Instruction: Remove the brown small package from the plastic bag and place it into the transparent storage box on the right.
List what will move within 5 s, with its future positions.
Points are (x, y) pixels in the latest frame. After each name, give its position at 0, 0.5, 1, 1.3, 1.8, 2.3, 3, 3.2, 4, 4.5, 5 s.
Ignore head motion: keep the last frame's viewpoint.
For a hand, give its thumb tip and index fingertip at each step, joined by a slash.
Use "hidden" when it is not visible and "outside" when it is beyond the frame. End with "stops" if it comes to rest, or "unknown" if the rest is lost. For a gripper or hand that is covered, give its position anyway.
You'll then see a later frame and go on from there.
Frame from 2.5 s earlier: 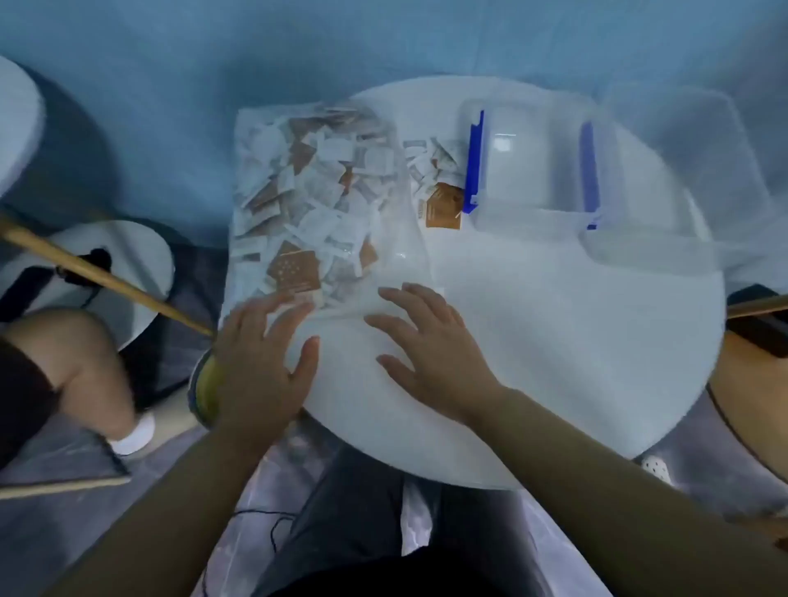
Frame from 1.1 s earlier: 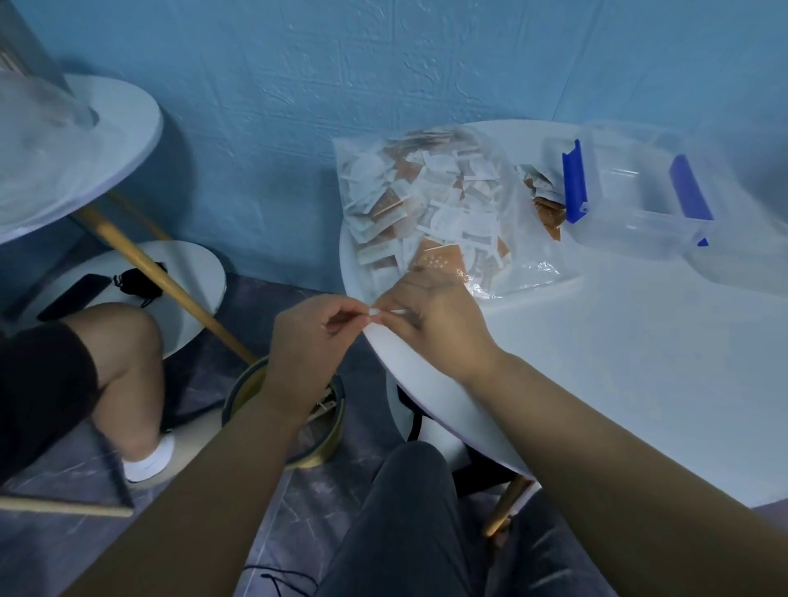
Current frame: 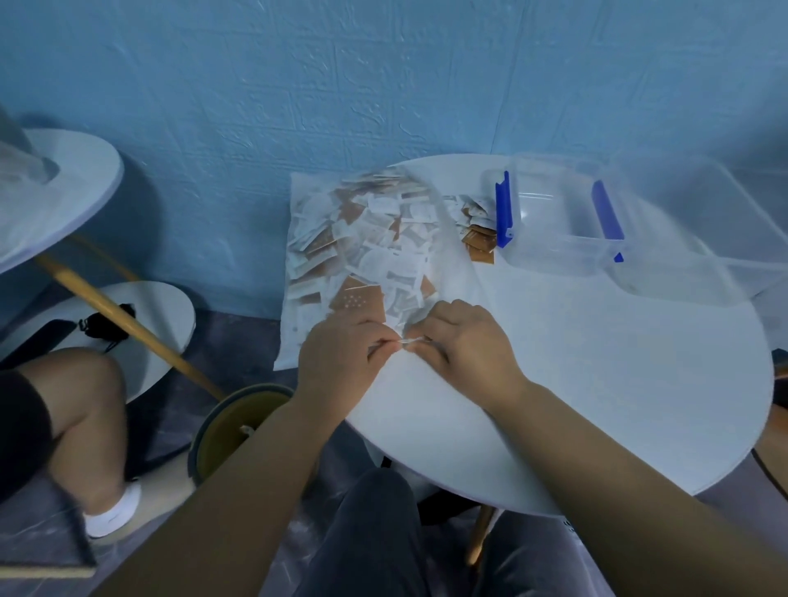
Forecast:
brown packets: (359, 299) (359, 299) (359, 299) (359, 299) (330, 301) (308, 275) (304, 275) (328, 277) (392, 255) (394, 256) (502, 297)
single brown packet: hidden hidden hidden hidden (365, 301) (355, 311) (382, 310) (404, 271) hidden hidden hidden
single brown packet: hidden hidden hidden hidden hidden hidden hidden hidden (426, 292) (435, 290) (533, 310)
left hand: (394, 341)/(393, 344) (392, 333)/(390, 330) (356, 270)/(350, 255) (355, 320)/(356, 305) (354, 312)/(331, 279) (308, 271)/(293, 246) (304, 270)/(296, 263) (328, 271)/(325, 269) (381, 260)/(377, 256) (387, 265)/(380, 266) (498, 304)/(514, 292)
right hand: (407, 339)/(411, 333) (495, 326)/(498, 319) (409, 241)/(412, 242) (402, 248)/(401, 236) (389, 299)/(386, 287) (359, 318)/(378, 295) (386, 307)/(396, 295) (414, 268)/(424, 261) (438, 296)/(436, 290) (441, 293)/(452, 301) (557, 309)/(566, 312)

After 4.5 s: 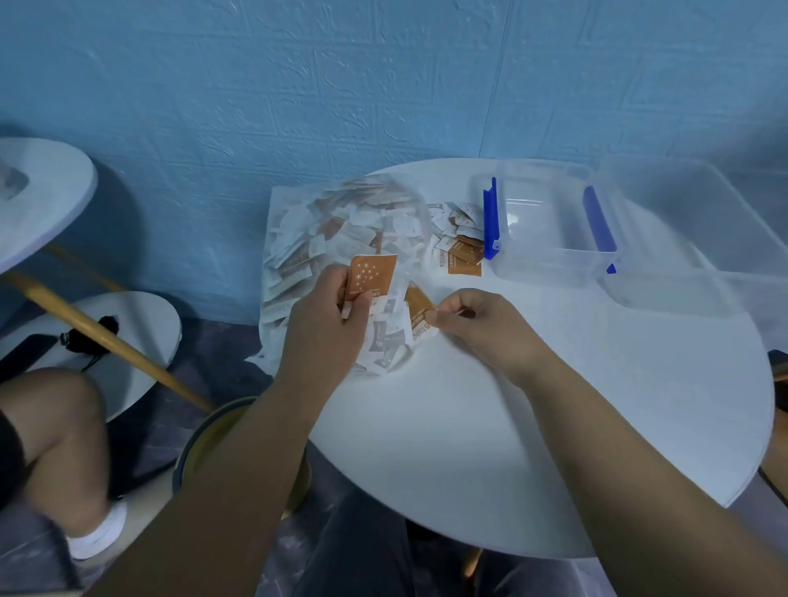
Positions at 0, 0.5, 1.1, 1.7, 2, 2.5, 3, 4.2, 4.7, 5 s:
brown packets: (371, 278) (510, 325) (605, 385) (601, 395) (604, 395) (620, 397) (603, 397) (723, 348) outside outside
single brown packet: (419, 309) (520, 332) hidden hidden hidden hidden hidden hidden hidden hidden
large clear storage box: (683, 234) (683, 234) (683, 234) (683, 234) (683, 234) (683, 234) (683, 234) (718, 273) outside outside
left hand: (365, 286)/(358, 287) (484, 326)/(501, 313) (552, 365)/(549, 331) (551, 389)/(556, 354) (553, 388)/(555, 355) (556, 390)/(555, 368) (540, 390)/(541, 348) (595, 336)/(593, 329) (748, 348)/(754, 321) (717, 343)/(720, 315)
right hand: (424, 312)/(436, 321) (546, 331)/(555, 335) (574, 342)/(563, 327) (572, 351)/(558, 357) (584, 349)/(570, 346) (608, 356)/(609, 358) (565, 385)/(550, 353) (719, 338)/(702, 323) outside/(783, 300) (778, 343)/(786, 315)

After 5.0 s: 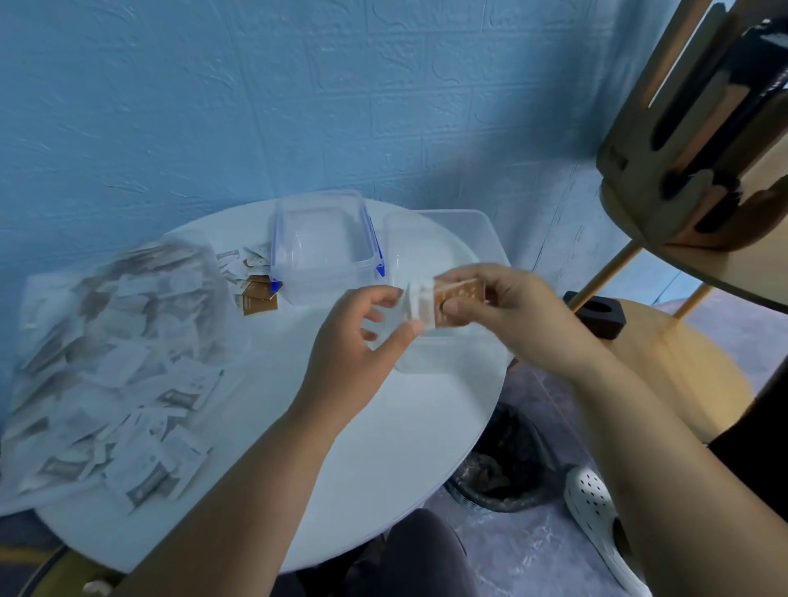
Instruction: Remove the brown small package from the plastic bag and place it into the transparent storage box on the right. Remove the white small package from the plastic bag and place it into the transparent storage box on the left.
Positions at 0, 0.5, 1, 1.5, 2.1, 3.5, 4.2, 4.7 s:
brown packets: (446, 302) (444, 337) (431, 372) (429, 392) (414, 399) (420, 291) stops
large clear storage box: (446, 271) (453, 269) (468, 276) (462, 285) (468, 287) (434, 232) (436, 241) (436, 241)
left hand: (413, 314)/(403, 293) (398, 330)/(393, 311) (395, 362)/(391, 344) (391, 367)/(386, 350) (382, 370)/(379, 352) (393, 303)/(391, 261) (260, 413)/(276, 401) (185, 518)/(200, 479)
right hand: (444, 302)/(435, 281) (444, 338)/(426, 310) (427, 374)/(411, 358) (436, 393)/(419, 379) (416, 393)/(401, 381) (432, 284)/(420, 278) (320, 375)/(308, 365) (217, 487)/(227, 463)

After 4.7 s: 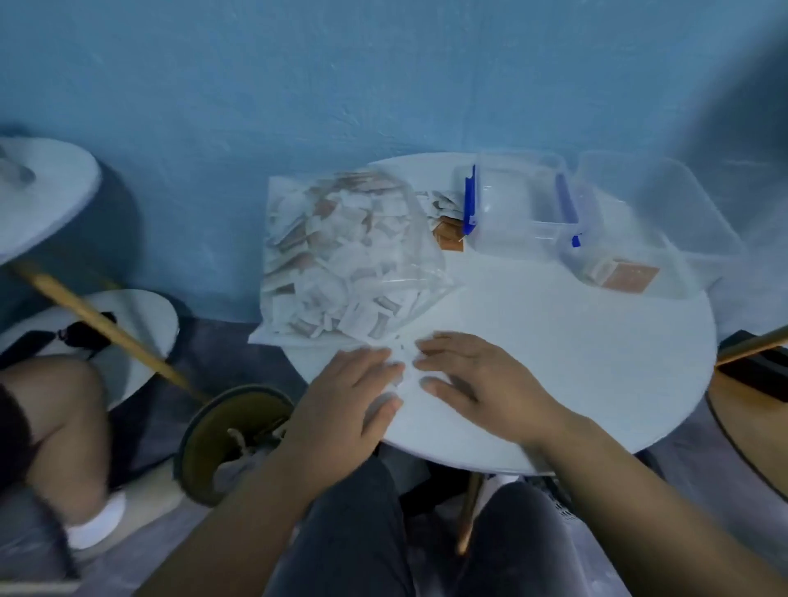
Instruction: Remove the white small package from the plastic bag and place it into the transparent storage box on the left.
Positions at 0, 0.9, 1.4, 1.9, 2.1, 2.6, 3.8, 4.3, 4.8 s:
bunch of white packets: (373, 314) (398, 342) (405, 355) (387, 346) (390, 347) (457, 353) (460, 355) (468, 322) (473, 344)
left hand: (394, 393)/(397, 370) (374, 348)/(367, 333) (378, 362)/(371, 339) (383, 370)/(377, 346) (382, 375)/(375, 352) (455, 375)/(446, 323) (450, 346)/(437, 331) (434, 318)/(427, 301) (463, 370)/(462, 322)
right hand: (422, 379)/(417, 365) (417, 345)/(409, 318) (406, 342)/(398, 320) (380, 361)/(389, 305) (412, 359)/(401, 335) (462, 371)/(472, 321) (476, 367)/(489, 337) (490, 325)/(504, 313) (461, 351)/(477, 315)

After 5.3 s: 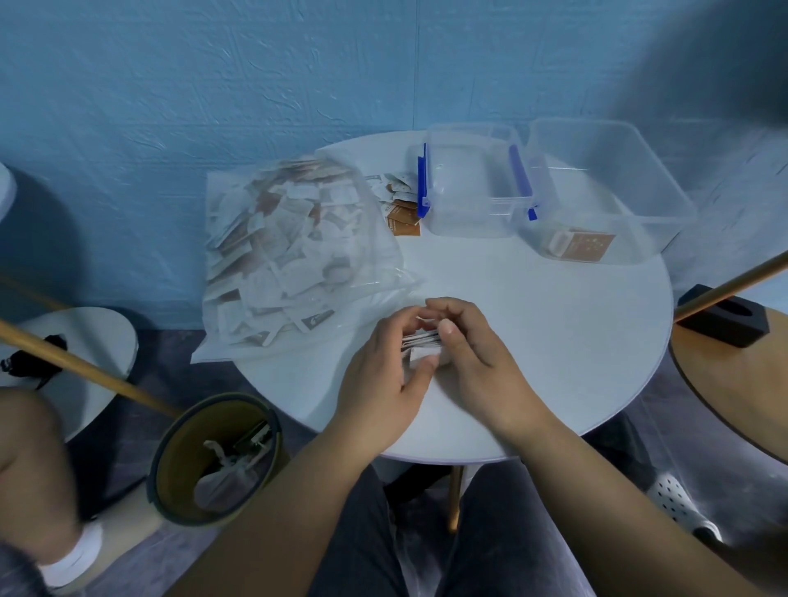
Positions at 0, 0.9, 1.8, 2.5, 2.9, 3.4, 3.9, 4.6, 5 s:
clear storage box with blue clips: (475, 180) (475, 180) (475, 180) (473, 173) (480, 165) (480, 162) (481, 159) (479, 163) (477, 182)
bunch of white packets: (424, 345) (421, 338) (438, 339) (473, 164) (469, 194) (457, 220) (458, 224) stops
left hand: (433, 353)/(424, 305) (420, 348)/(402, 307) (434, 348)/(423, 320) (434, 180)/(437, 187) (435, 207)/(436, 193) (439, 220)/(434, 200) (438, 218)/(433, 201) (436, 212)/(434, 193) (435, 197)/(436, 181)
right hand: (437, 319)/(423, 303) (426, 354)/(415, 305) (438, 355)/(421, 322) (468, 171)/(472, 154) (463, 199)/(469, 181) (457, 225)/(451, 203) (457, 230)/(448, 210) (452, 225)/(448, 199) (456, 226)/(448, 206)

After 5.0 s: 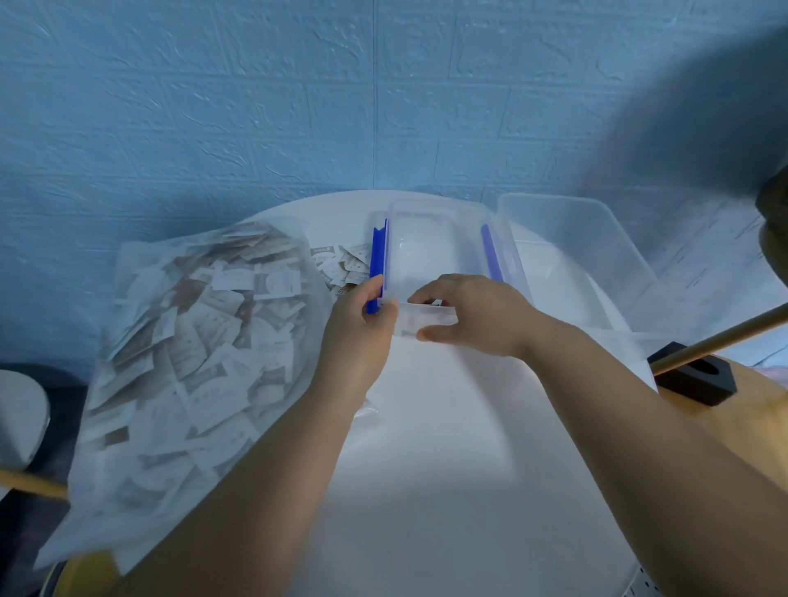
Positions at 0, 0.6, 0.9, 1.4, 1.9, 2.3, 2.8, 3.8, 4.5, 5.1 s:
clear plastic bag of packets: (197, 363) (197, 363) (197, 363) (189, 359) (182, 364) (180, 371) stops
small white packets: hidden hidden hidden hidden (261, 460) (273, 466) (302, 425) (282, 435) (254, 414) (272, 444)
left hand: (390, 295)/(392, 273) (323, 404)/(333, 410) (151, 560)/(183, 540) (145, 490)/(167, 457) (171, 513)/(193, 468) (208, 515)/(210, 470) (264, 528)/(256, 460) (212, 425)/(233, 436) (166, 396)/(153, 375) (178, 423)/(172, 396)
right hand: (415, 330)/(407, 301) (372, 366)/(374, 357) (271, 514)/(247, 504) (228, 428)/(215, 416) (254, 493)/(232, 440) (256, 483)/(238, 447) (299, 412)/(301, 409) (294, 410)/(279, 414) (260, 445)/(257, 404) (264, 485)/(265, 416)

